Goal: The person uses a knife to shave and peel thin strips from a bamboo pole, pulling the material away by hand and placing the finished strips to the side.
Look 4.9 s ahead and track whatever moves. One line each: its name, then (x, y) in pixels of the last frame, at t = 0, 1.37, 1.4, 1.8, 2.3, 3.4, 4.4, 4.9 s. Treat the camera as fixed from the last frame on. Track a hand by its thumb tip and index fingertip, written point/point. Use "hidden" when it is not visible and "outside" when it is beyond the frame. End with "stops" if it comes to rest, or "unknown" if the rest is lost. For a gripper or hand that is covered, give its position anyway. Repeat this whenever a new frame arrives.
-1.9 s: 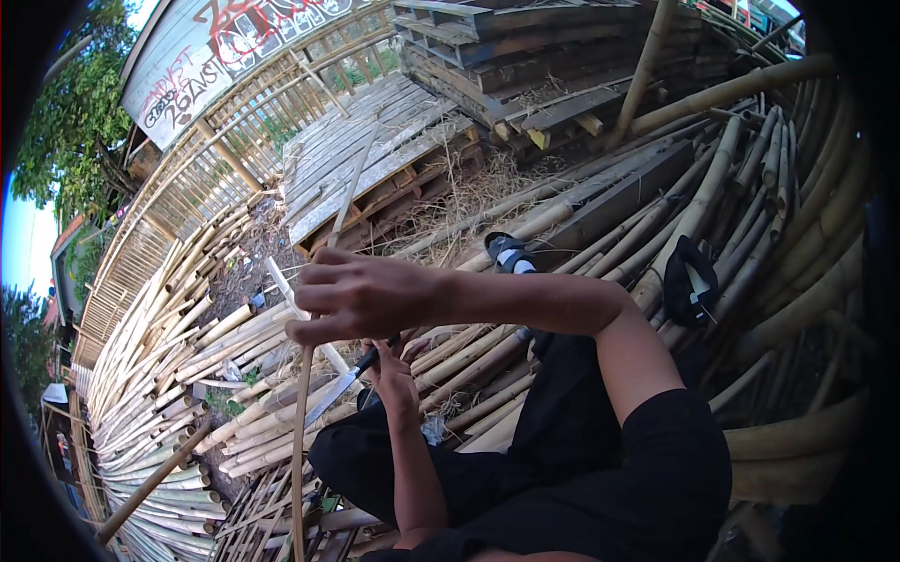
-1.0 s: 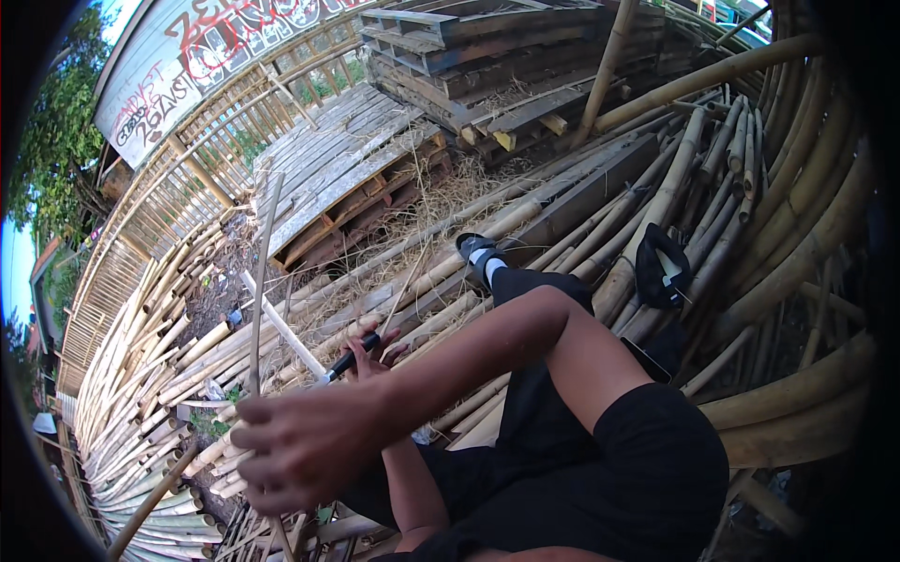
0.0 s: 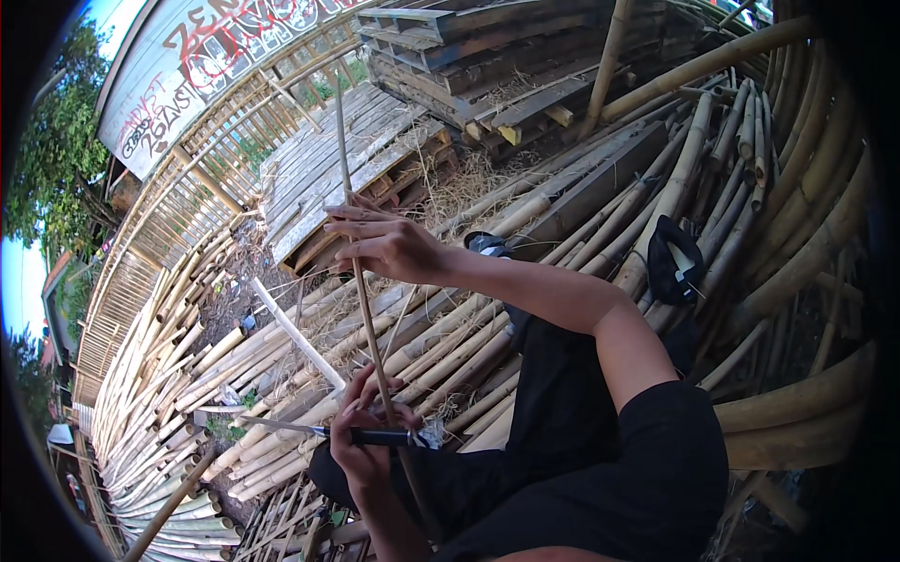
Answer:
black-handled knife: (330, 433) (366, 268) (367, 267) (375, 270) (392, 268) (400, 321) (411, 204) (399, 293)
long thin bamboo strip: (364, 302) (365, 340) (364, 340) (376, 336) (392, 339) (388, 346) (411, 351) (390, 349)
left hand: (352, 412)/(383, 371) (372, 357)/(375, 347) (372, 355)/(375, 346) (373, 335)/(383, 333) (392, 333)/(406, 330) (387, 341)/(401, 346) (412, 349)/(423, 355) (392, 349)/(404, 355)
right hand: (349, 267)/(345, 261) (410, 301)/(405, 294) (414, 297)/(411, 292) (387, 288)/(406, 283) (411, 274)/(426, 270) (415, 312)/(421, 309) (432, 216)/(443, 216) (420, 290)/(428, 283)

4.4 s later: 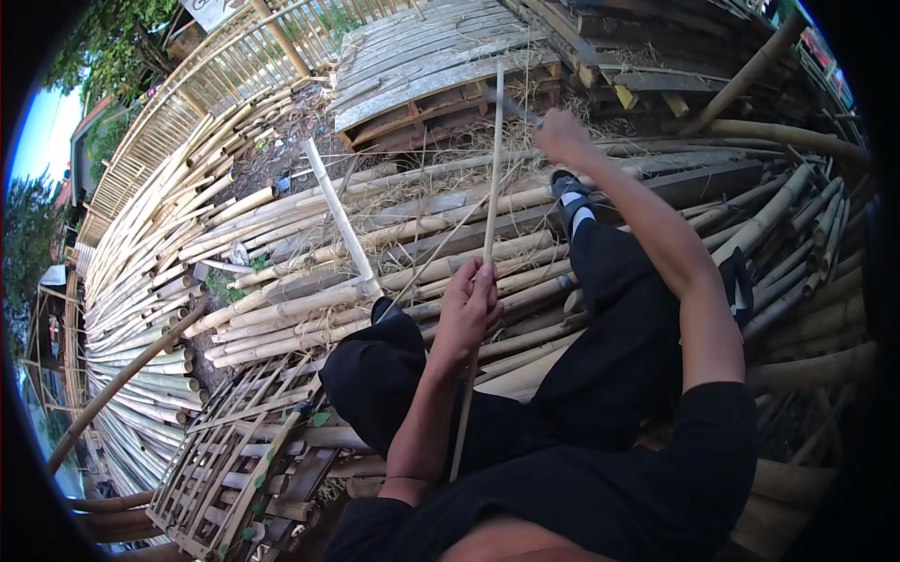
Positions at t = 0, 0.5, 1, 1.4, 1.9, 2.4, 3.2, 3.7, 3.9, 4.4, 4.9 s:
black-handled knife: (522, 112) (484, 199) (572, 88) (482, 200) (556, 128) (529, 127) (484, 203) (483, 226) (481, 226) (466, 214) (486, 165)
long thin bamboo strip: (487, 267) (465, 257) (470, 255) (473, 251) (465, 255) (489, 255) (469, 255) (473, 243) (471, 242) (453, 237) (465, 237)
left hand: (489, 265)/(498, 276) (468, 257)/(478, 268) (472, 266)/(482, 277) (475, 260)/(483, 271) (466, 261)/(477, 271) (476, 260)/(490, 262) (476, 257)/(491, 267) (476, 255)/(472, 238) (476, 256)/(467, 237) (459, 252)/(450, 237) (470, 261)/(459, 244)
right hand: (541, 134)/(550, 140) (511, 204)/(519, 200) (575, 107)/(583, 117) (512, 209)/(516, 205) (553, 141)/(573, 151) (501, 153)/(500, 171) (498, 217)/(513, 215) (501, 235)/(517, 233) (504, 230)/(514, 228) (491, 211)/(499, 206) (500, 182)/(517, 183)

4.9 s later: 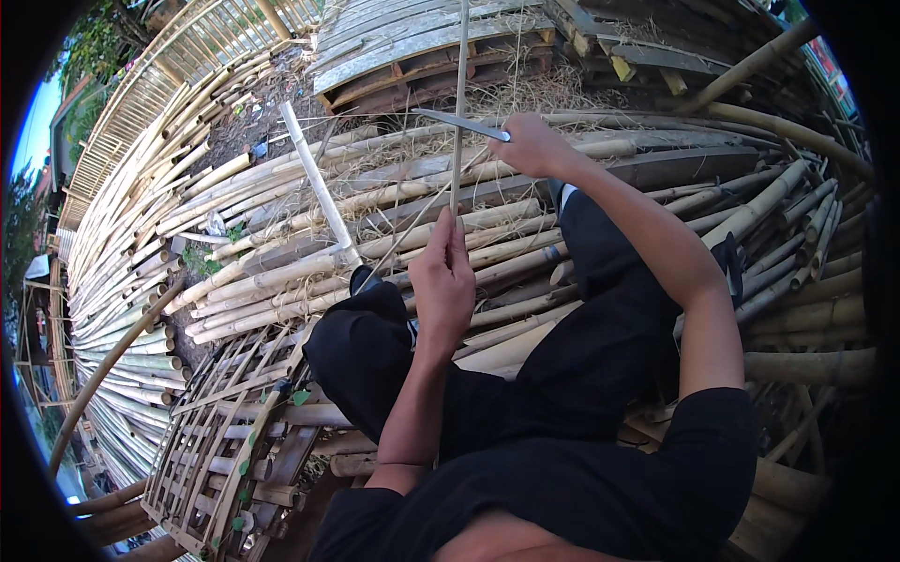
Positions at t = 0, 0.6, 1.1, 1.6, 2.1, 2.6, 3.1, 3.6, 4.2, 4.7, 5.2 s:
black-handled knife: (478, 128) (507, 73) (519, 110) (535, 109) (575, 93) (608, 80) (623, 70) (609, 73) (478, 170) (474, 168) (503, 111)
long thin bamboo strip: (453, 204) (456, 205) (474, 208) (488, 197) (545, 106) (524, 234) (541, 169) (513, 162) (459, 180) (458, 187) (443, 188)
left hand: (458, 230)/(446, 212) (460, 233)/(456, 214) (477, 233)/(486, 230) (493, 205)/(505, 194) (595, 160)/(579, 124) (791, 454)/(794, 433) (789, 322)/(805, 296) (536, 172)/(530, 177) (466, 183)/(473, 176) (464, 191)/(464, 181) (449, 202)/(441, 187)
right hand: (492, 146)/(511, 148) (517, 105)/(528, 112) (481, 114)/(485, 128) (498, 109)/(503, 124) (560, 59)/(556, 74) (577, 58)/(577, 76) (575, 64)/(581, 88) (559, 61)/(555, 77) (499, 185)/(510, 182) (504, 172)/(511, 173) (510, 129)/(525, 136)

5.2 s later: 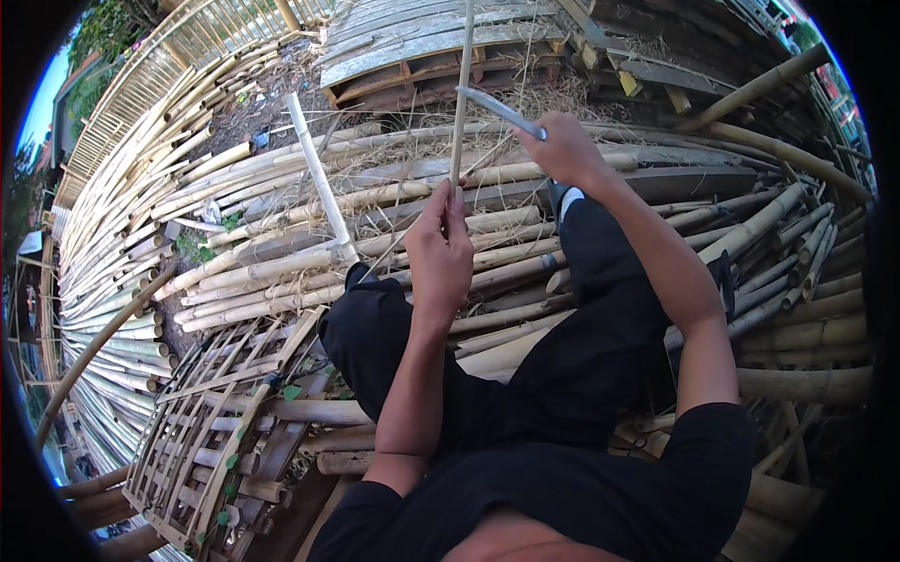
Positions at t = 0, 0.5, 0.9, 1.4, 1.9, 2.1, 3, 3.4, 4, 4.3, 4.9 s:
black-handled knife: (515, 118) (464, 183) (475, 161) (544, 94) (477, 169) (476, 171) (576, 107) (589, 114) (601, 160) (591, 156) (571, 149)
long thin bamboo strip: (453, 190) (459, 192) (460, 183) (450, 186) (458, 185) (462, 187) (444, 188) (441, 187) (436, 189) (432, 186) (451, 187)
left hand: (458, 204)/(450, 188) (464, 202)/(463, 194) (466, 194)/(459, 182) (456, 203)/(450, 190) (464, 195)/(466, 182) (468, 198)/(467, 182) (451, 203)/(456, 188) (447, 208)/(452, 196) (442, 208)/(448, 195) (440, 209)/(444, 197) (459, 208)/(462, 197)
right hand: (521, 137)/(534, 144) (497, 196)/(505, 191) (504, 170)/(511, 162) (531, 119)/(556, 137) (490, 183)/(511, 185) (494, 184)/(512, 184) (578, 132)/(597, 141) (601, 138)/(609, 140) (611, 171)/(615, 174) (579, 181)/(584, 184) (525, 204)/(509, 193)

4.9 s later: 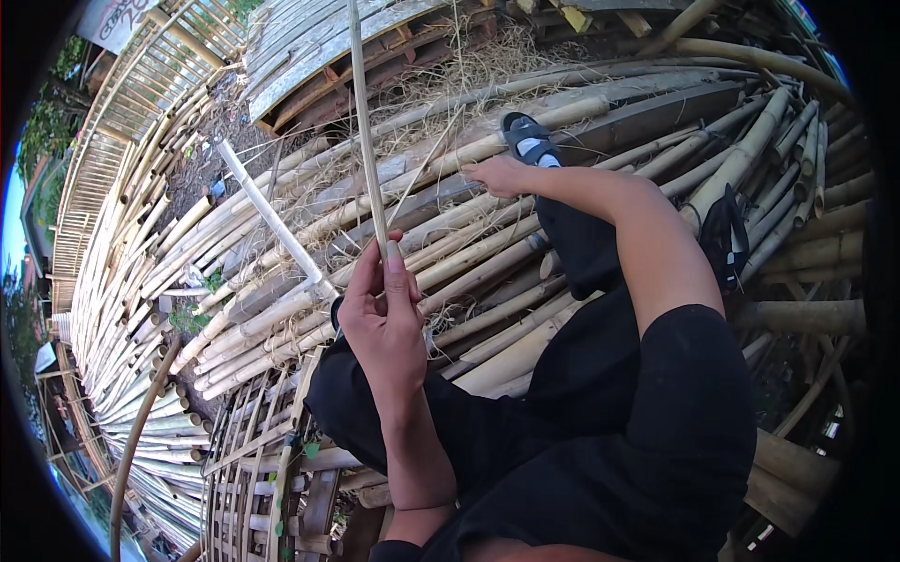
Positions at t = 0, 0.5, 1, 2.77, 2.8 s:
black-handled knife: (532, 110) (514, 108) hidden (564, 128) (561, 134)
long thin bamboo strip: (381, 232) (374, 234) (382, 236) (374, 253) (373, 252)
right hand: (495, 184)/(476, 176) (529, 128)/(529, 123) (538, 147)/(535, 125) (561, 142)/(566, 144) (548, 149)/(554, 155)

